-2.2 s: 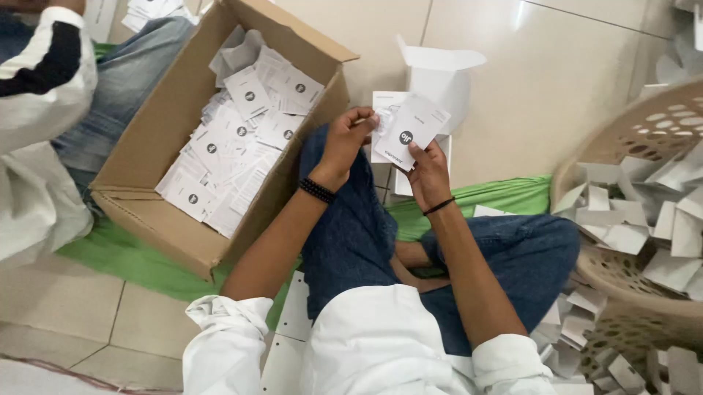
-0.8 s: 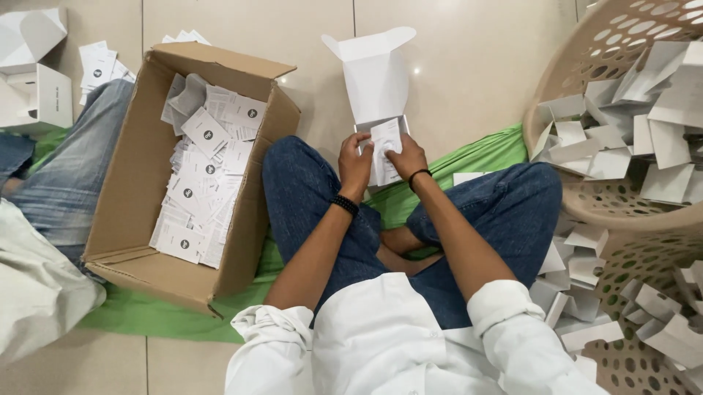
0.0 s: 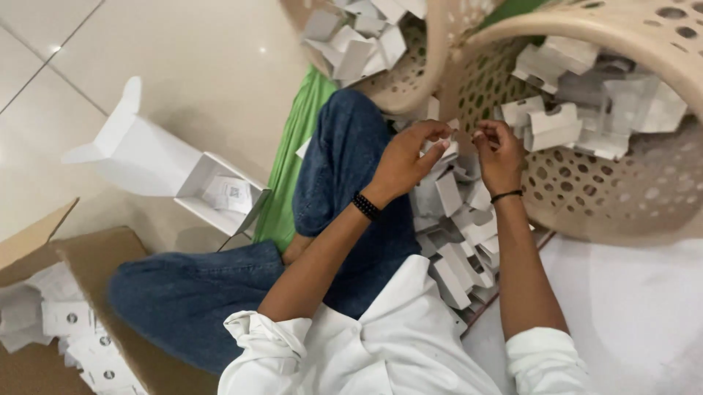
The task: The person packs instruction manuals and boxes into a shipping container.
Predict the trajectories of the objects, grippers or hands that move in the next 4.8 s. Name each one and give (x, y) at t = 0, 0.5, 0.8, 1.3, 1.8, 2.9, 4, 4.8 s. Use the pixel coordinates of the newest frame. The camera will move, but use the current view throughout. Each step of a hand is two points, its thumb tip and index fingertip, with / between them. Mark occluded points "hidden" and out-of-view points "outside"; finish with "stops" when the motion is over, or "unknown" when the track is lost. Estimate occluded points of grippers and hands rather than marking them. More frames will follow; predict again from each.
folded white cardboard insert: hidden (442, 137) (455, 124) (215, 135) (201, 177) (212, 180) (198, 182) hidden
white cardboard tray insert: hidden hidden hidden hidden hidden (329, 51) (347, 39) (207, 187)
left hand: (445, 144)/(447, 130) (419, 126)/(426, 119) (406, 127)/(402, 115) (214, 145)/(192, 130) (188, 182)/(180, 167) (196, 181)/(186, 161) (254, 152)/(245, 138) (183, 199)/(174, 186)
right hand: (476, 128)/(480, 124) (432, 145)/(453, 141) (476, 120)/(487, 102) (259, 174)/(244, 141) (261, 198)/(252, 180) (268, 212)/(249, 197) (338, 52)/(342, 47) (195, 142)/(189, 145)

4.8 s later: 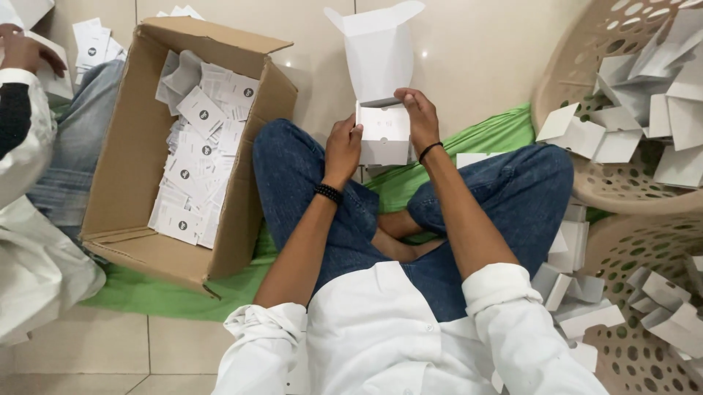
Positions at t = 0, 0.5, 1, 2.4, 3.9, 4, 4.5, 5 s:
white product box with lid: (382, 121) (382, 121) (383, 123) (387, 124) (382, 107) (383, 108) (402, 117) (402, 123)
left hand: (357, 125)/(358, 111) (363, 132)/(361, 118) (366, 137)/(354, 118) (375, 92)/(350, 69) (374, 146)/(370, 121) (374, 144)/(368, 118) (360, 102)/(370, 95) (378, 114)/(373, 102)
right hand: (406, 94)/(397, 92) (401, 101)/(394, 96) (411, 113)/(414, 97) (409, 106)/(426, 89) (406, 158)/(406, 137) (402, 158)/(403, 145) (451, 93)/(435, 87) (433, 114)/(444, 96)

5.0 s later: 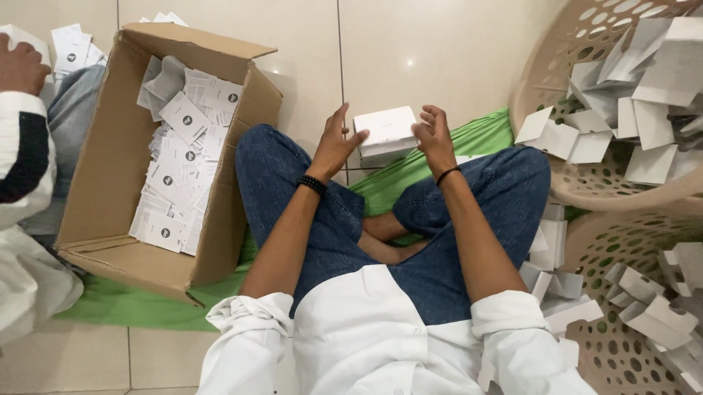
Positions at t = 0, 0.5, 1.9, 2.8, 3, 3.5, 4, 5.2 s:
white product box with lid: (386, 132) (387, 92) (344, 57) (434, 81) outside stops
left hand: (362, 123)/(358, 112) (350, 143)/(345, 105) (362, 131)/(345, 117) (363, 133)/(347, 118) (359, 133)/(344, 119) (364, 136)/(352, 123) (373, 129)/(359, 110) (378, 97)/(358, 67)
right hand: (415, 123)/(426, 106) (407, 132)/(426, 110) (377, 67)/(410, 62) (452, 109)/(479, 109) (360, 117)/(355, 106) (363, 184)/(366, 154) (366, 189)/(369, 154) outside

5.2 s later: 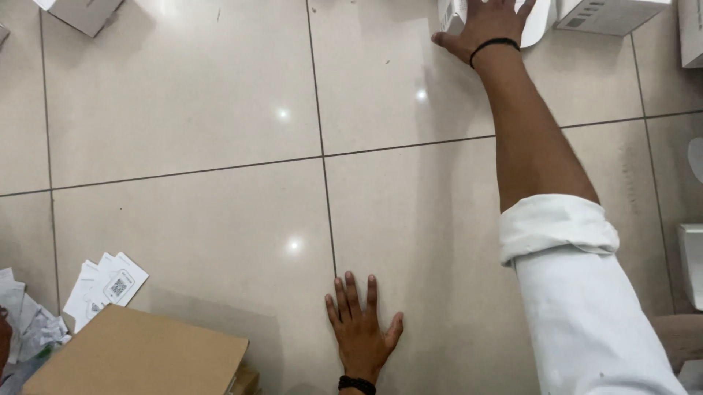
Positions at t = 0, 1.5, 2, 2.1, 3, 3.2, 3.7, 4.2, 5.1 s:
white product box with lid: (483, 16) outside outside outside outside outside outside stops
left hand: (397, 311)/(367, 274) outside outside outside outside outside outside outside outside
right hand: (436, 35)/outside outside outside outside outside/(410, 384) outside outside outside outside

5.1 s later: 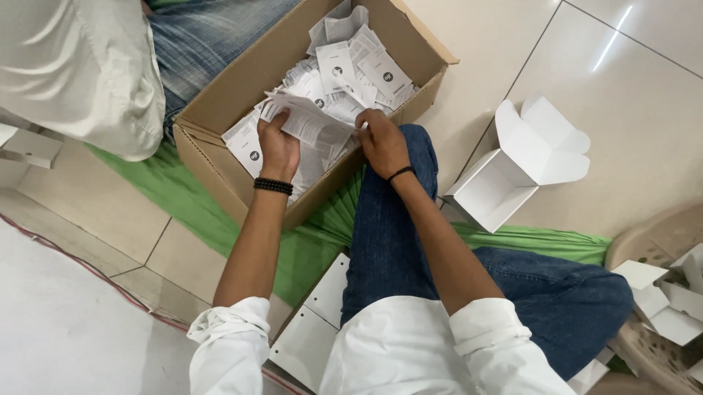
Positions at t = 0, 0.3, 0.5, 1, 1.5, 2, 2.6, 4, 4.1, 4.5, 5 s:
bunch of white instruction manuals: (302, 115) (306, 109) (321, 108) (377, 98) (361, 111) (397, 99) (409, 100) (515, 217) stops
unfolded printed leaflet: (327, 132) (347, 96) (332, 46) stops
small white paper slip: hidden hidden hidden hidden hidden (301, 87) (328, 61) hidden hidden hidden hidden
left hand: (286, 111)/(282, 95) (293, 121)/(295, 119) (306, 127)/(308, 124) (286, 132)/(295, 115) (356, 143)/(359, 142) (306, 97)/(300, 77) (328, 68)/(324, 69) (609, 310)/(627, 299) (649, 380)/(667, 371) outside outside
right hand: (357, 138)/(358, 128) (363, 128)/(359, 102) (355, 124)/(355, 109) (380, 108)/(381, 97) (357, 122)/(354, 111) (399, 101)/(403, 85) (410, 105)/(410, 93) (626, 319)/(628, 305) (649, 388)/(655, 378) outside outside

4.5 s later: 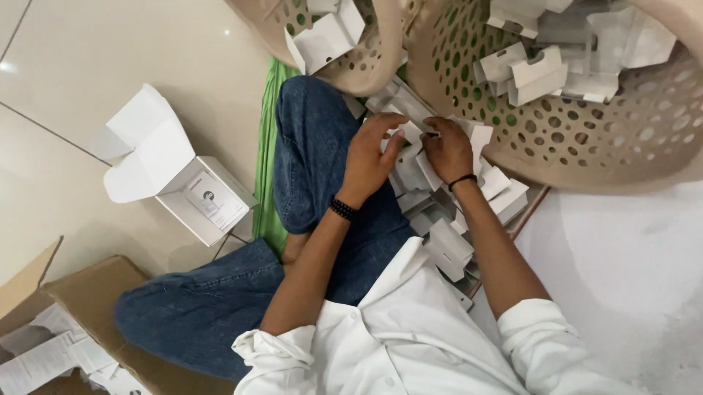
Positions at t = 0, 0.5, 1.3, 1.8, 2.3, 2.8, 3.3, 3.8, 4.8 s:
white product box with lid: (198, 191) (198, 191) (198, 191) (198, 191) (198, 191) (198, 191) (198, 191) (207, 170) (209, 165)
folded white cardboard insert: (423, 134) (441, 104) (161, 182) (178, 198) (178, 193) (178, 193) hidden hidden hidden
white cardboard tray insert: (324, 41) (324, 41) (324, 41) (324, 41) (341, 33) (209, 78) (201, 177) (223, 174) (222, 169)
left hand: (402, 134)/(406, 119) (375, 122)/(375, 108) (197, 187)/(198, 183) (185, 204)/(173, 205) (203, 192)/(179, 185) (190, 186)/(174, 180) (156, 212)/(139, 202) (180, 201)/(170, 188) (188, 199)/(183, 193)
right hand: (425, 135)/(427, 120) (459, 107)/(453, 104) (192, 151)/(169, 132) (198, 165)/(178, 162) (254, 82)/(257, 57) (191, 105)/(182, 82) (205, 168)/(195, 159) (233, 169)/(224, 165) (242, 183)/(217, 158)

